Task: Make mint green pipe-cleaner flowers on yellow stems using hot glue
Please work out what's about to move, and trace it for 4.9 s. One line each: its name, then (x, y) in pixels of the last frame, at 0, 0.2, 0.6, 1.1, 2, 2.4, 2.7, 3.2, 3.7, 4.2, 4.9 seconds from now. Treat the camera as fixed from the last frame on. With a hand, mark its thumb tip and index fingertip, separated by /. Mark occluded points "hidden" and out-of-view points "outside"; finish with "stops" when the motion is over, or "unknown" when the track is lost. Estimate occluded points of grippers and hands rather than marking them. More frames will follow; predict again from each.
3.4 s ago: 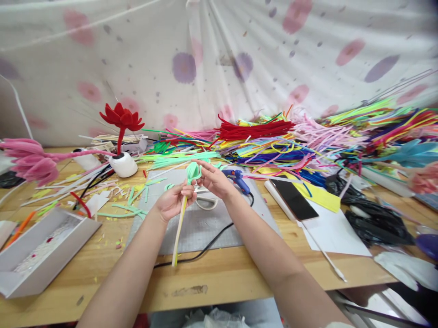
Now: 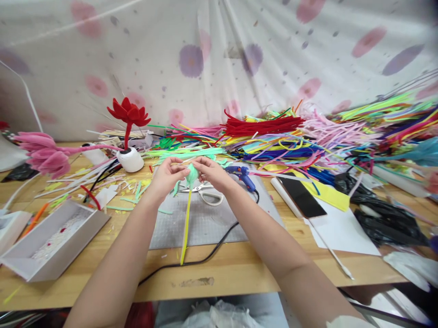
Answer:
left hand: (193, 170)/(182, 163) (193, 171)/(183, 163) (193, 172)/(182, 164) (192, 172)/(184, 167) (195, 176)/(181, 168) (194, 188)/(186, 184) (196, 185)/(189, 185) (195, 184)/(192, 186) (195, 184)/(191, 186) (198, 183)/(191, 186) (196, 180)/(191, 182)

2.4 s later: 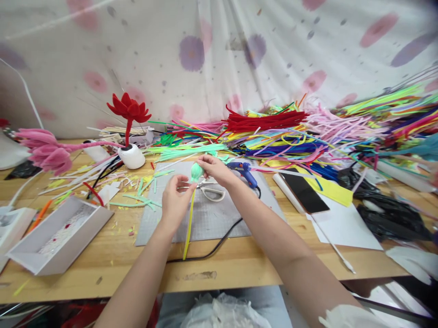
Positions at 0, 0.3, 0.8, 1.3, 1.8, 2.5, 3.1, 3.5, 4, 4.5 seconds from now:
left hand: (196, 184)/(188, 181) (198, 181)/(191, 181) (197, 180)/(193, 182) (197, 180)/(193, 182) (200, 179)/(193, 182) (198, 176)/(193, 179) (194, 177)/(190, 177) (186, 177)/(186, 179) stops

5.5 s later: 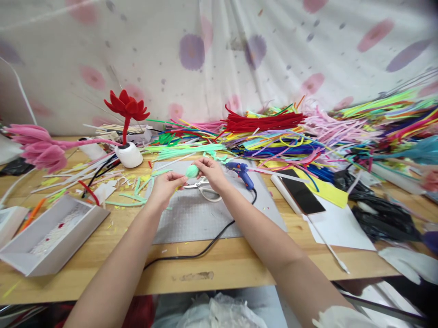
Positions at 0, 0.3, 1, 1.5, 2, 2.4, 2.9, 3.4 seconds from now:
mint green flower on yellow stem: (192, 171) (193, 171) (191, 171) (191, 170) (191, 171) (185, 167) (170, 165) (153, 165)
left hand: (191, 178)/(185, 178) (189, 175)/(183, 175) (188, 178)/(180, 177) (187, 178)/(187, 176) (187, 179)/(187, 177) (186, 178)/(179, 178) (169, 171)/(170, 171) (154, 173)/(148, 175)
right hand: (193, 161)/(195, 166) (196, 161)/(197, 165) (193, 164)/(193, 163) (193, 164)/(191, 163) (190, 164)/(191, 164) (198, 161)/(194, 160) (198, 163)/(198, 166) (187, 179)/(188, 182)

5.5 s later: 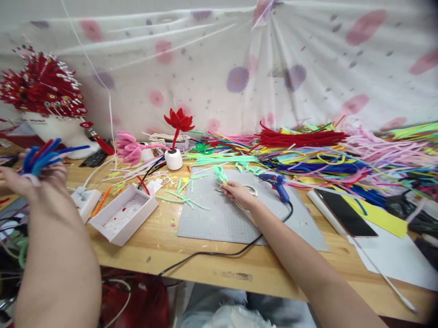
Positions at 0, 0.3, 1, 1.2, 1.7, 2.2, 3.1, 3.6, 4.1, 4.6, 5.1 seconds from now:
mint green flower on yellow stem: (218, 171) (218, 169) (233, 185) stops
bunch of blue, red and pink pipe cleaners: hidden hidden (209, 137) (203, 143) (220, 136) (217, 144) (230, 143) (229, 150) (242, 143) (242, 119) (248, 144)
right hand: (221, 186)/(221, 188) (220, 184)/(220, 187) (203, 154)/(202, 146) (197, 159)/(199, 149) (209, 142)/(212, 138) (206, 157)/(209, 152) (223, 157)/(225, 152) (227, 154)/(224, 164) (226, 153)/(228, 157) (221, 143)/(227, 146) (229, 158)/(231, 157)

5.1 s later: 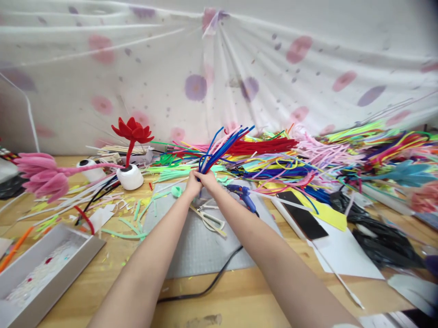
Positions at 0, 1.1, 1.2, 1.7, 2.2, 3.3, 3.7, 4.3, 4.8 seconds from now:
mint green flower on yellow stem: (178, 192) (178, 192) (178, 192) (178, 192) (178, 192) (176, 199) (182, 201) (202, 207) (192, 204)
bunch of blue, red and pink pipe cleaners: (214, 155) (171, 152) (197, 158) (259, 132) (262, 137) stops
left hand: (207, 181)/(201, 167) (180, 185)/(179, 188) (188, 190)/(190, 189) (175, 189)/(175, 202) (180, 191)/(179, 207) (174, 195)/(179, 197) (176, 197)/(182, 195) (190, 203)/(190, 201) (184, 199)/(188, 201)
right hand: (195, 172)/(196, 171) (176, 170)/(180, 175) (173, 177)/(176, 180) (242, 133)/(239, 136) (218, 141)/(220, 140) (189, 206)/(191, 206) (184, 207)/(189, 204) (191, 199)/(197, 203) (192, 191)/(190, 188)

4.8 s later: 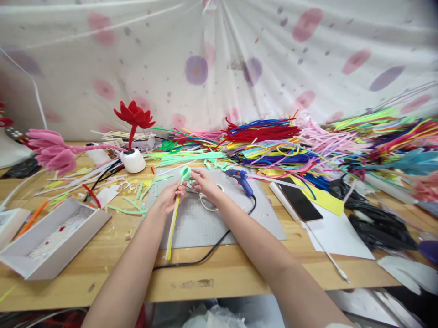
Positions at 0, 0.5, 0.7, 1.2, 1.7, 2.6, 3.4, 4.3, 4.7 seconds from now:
mint green flower on yellow stem: (185, 175) (177, 179) (162, 176) (171, 181) (168, 182) (175, 183) (184, 187) (190, 186) (190, 186)
white-handled scissors: (208, 200) (208, 200) (208, 200) (199, 195) (219, 189) (224, 197) stops
mint green pipe-cleaner petal: (188, 178) (188, 178) (188, 178) (188, 178) (188, 178) (195, 178) (195, 180) (199, 190) hidden
left hand: (183, 181)/(186, 183) (183, 182)/(184, 189) (173, 178)/(174, 184) (175, 183)/(180, 184) (177, 180)/(177, 186) (185, 183)/(187, 188) (192, 187)/(192, 193) (191, 183)/(193, 188) (188, 181)/(188, 179)
right hand: (190, 173)/(189, 172) (186, 173)/(186, 167) (193, 185)/(194, 181) (202, 200)/(198, 194) (206, 186)/(208, 181) (196, 182)/(203, 173) (194, 185)/(195, 181) (195, 180)/(196, 172) (188, 188)/(188, 175)

